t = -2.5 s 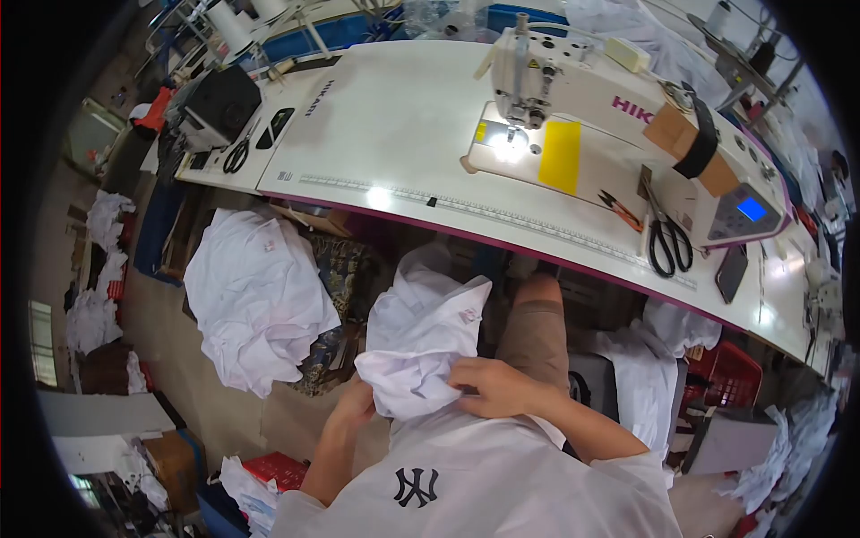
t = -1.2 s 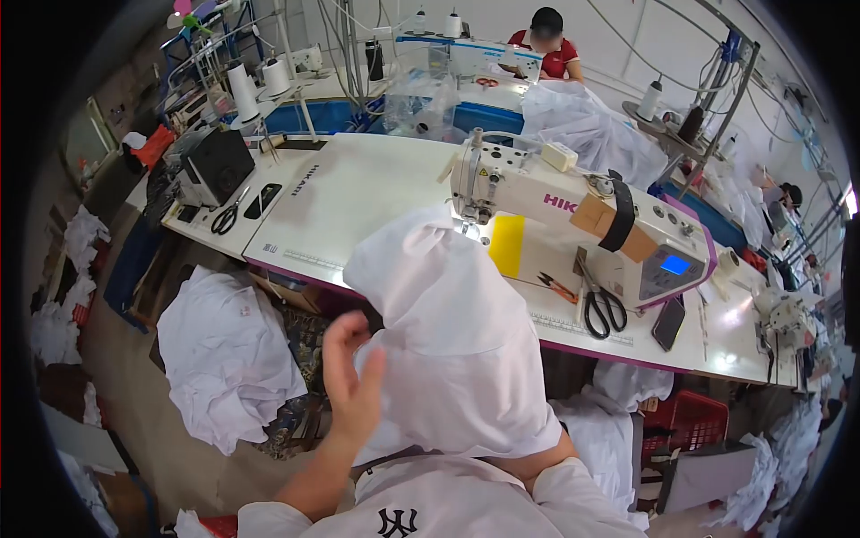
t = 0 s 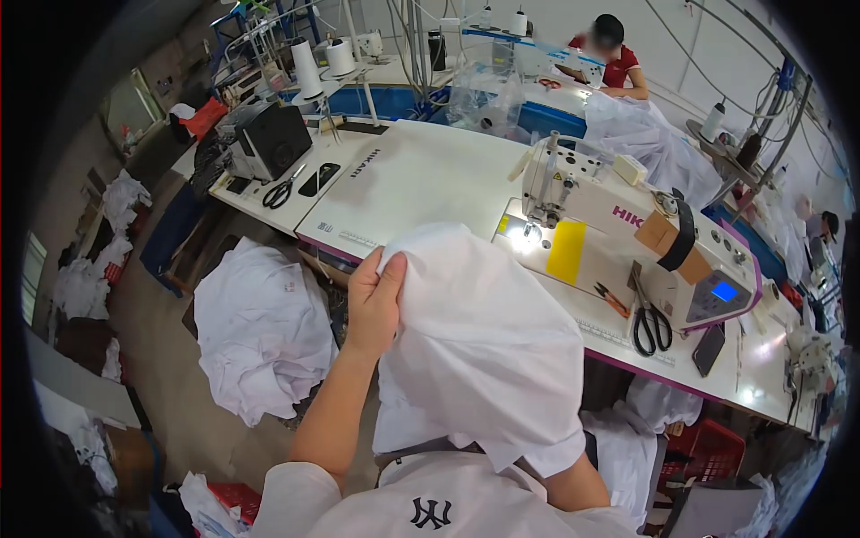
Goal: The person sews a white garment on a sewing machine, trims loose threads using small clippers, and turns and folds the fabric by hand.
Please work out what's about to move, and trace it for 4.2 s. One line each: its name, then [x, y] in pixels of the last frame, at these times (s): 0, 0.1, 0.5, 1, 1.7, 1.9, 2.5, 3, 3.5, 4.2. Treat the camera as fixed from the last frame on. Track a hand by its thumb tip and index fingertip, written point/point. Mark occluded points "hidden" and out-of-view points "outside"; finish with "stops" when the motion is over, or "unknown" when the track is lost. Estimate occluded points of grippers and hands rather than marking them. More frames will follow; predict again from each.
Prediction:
white shirt: [481, 343] [485, 349] [489, 365] [510, 369] [530, 361] [530, 357] [525, 351] [521, 369] [475, 419] [490, 405]
left hand: [392, 252]/[410, 249] [402, 259]/[419, 260] [432, 274]/[445, 266] [448, 289]/[465, 290] [488, 360]/[490, 323] [493, 355]/[491, 320] [494, 352]/[497, 328] [457, 385]/[465, 342] [369, 405]/[367, 379] [403, 400]/[409, 388]
right hand: [475, 368]/[479, 342] [481, 368]/[485, 341] [508, 374]/[518, 346] [544, 373]/[547, 345] [570, 336]/[565, 313] [577, 336]/[570, 313] [563, 324]/[561, 307] [559, 335]/[548, 319] [551, 401]/[531, 393] [563, 396]/[542, 398]

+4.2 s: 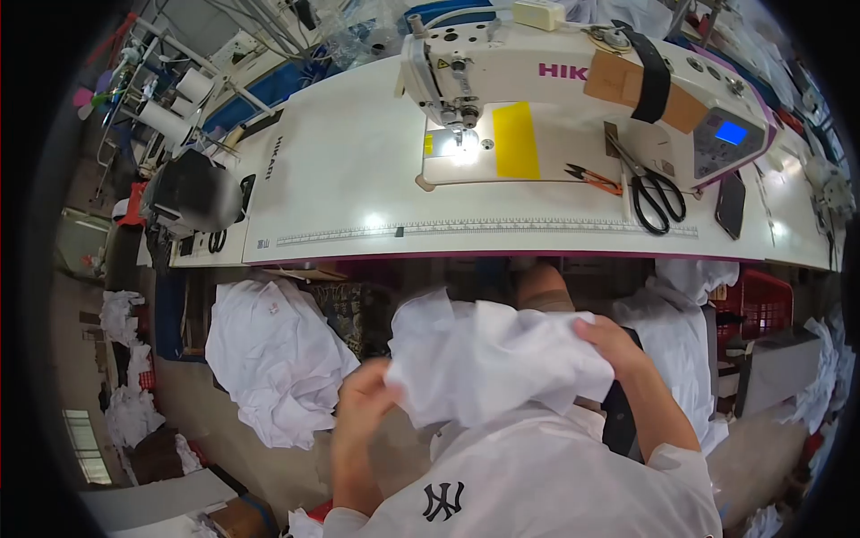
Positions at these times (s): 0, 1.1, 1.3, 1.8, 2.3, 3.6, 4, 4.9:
white shirt: [490, 360] [125, 338] [105, 343] [75, 347] [110, 395] [135, 317] [125, 330] [111, 311]
right hand: [573, 320]/[552, 326] [250, 307]/[235, 299] [158, 160]/[155, 133] unknown

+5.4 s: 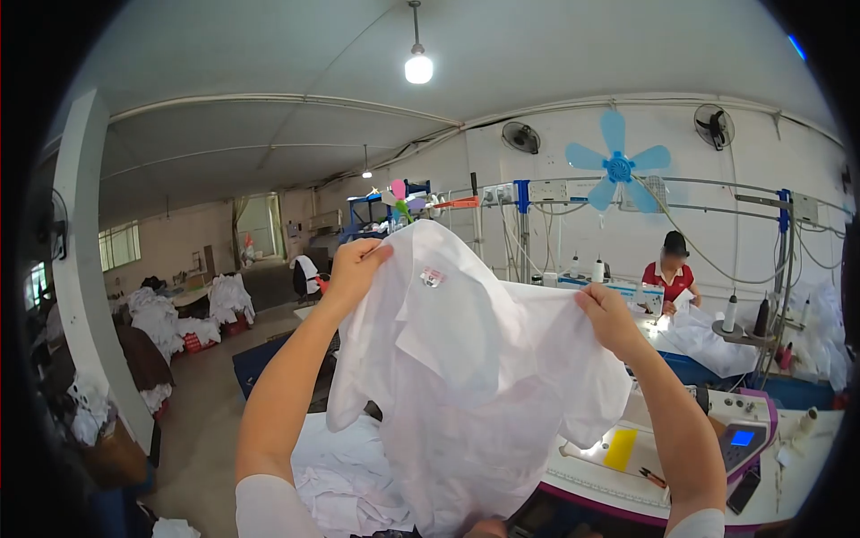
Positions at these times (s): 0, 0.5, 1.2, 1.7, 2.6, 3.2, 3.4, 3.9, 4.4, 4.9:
white shirt: [470, 377] [414, 402] [367, 425] [389, 406] hidden outside stops
left hand: [386, 248]/[387, 250] [396, 249]/[400, 248] [346, 368]/[343, 355] [465, 473]/[465, 451] outside outside outside outside/[510, 522] [504, 533]/[503, 523] [505, 531]/[506, 523]
right hand: [574, 297]/[575, 302] [404, 376]/[414, 390] [486, 388]/[500, 347] [487, 399]/[489, 382] unknown

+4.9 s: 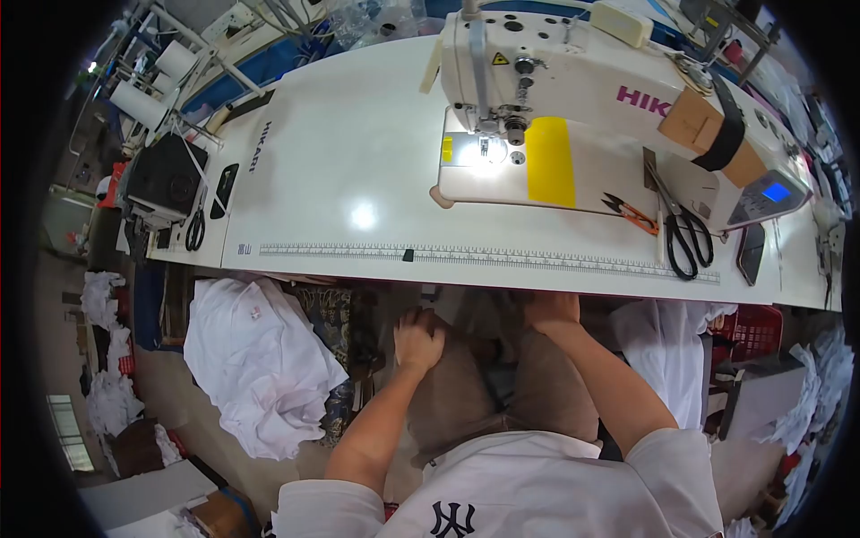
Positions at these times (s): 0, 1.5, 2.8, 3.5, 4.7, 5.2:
left hand: [435, 327]/[429, 312] [414, 348]/[399, 330] [423, 361]/[397, 335] [446, 375]/[442, 362] [448, 379]/[444, 366] [448, 382]/[443, 370]
right hand: [527, 292]/[532, 266] [515, 292]/[527, 276] [510, 307]/[524, 295] [506, 317]/[519, 307] [522, 299]/[532, 300] [512, 362]/[514, 344]

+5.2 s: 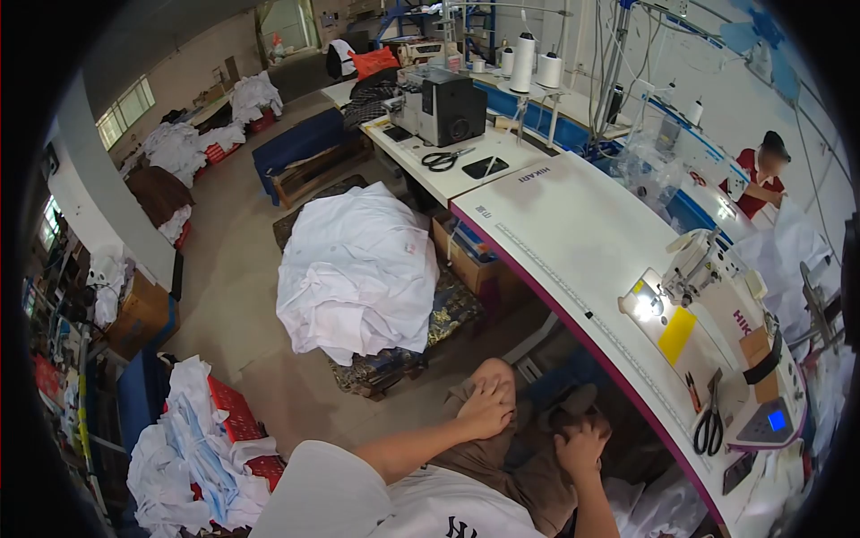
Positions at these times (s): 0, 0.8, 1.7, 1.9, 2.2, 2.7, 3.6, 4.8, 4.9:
left hand: [508, 415]/[510, 406] [480, 475]/[495, 448] [432, 483]/[473, 472] unknown

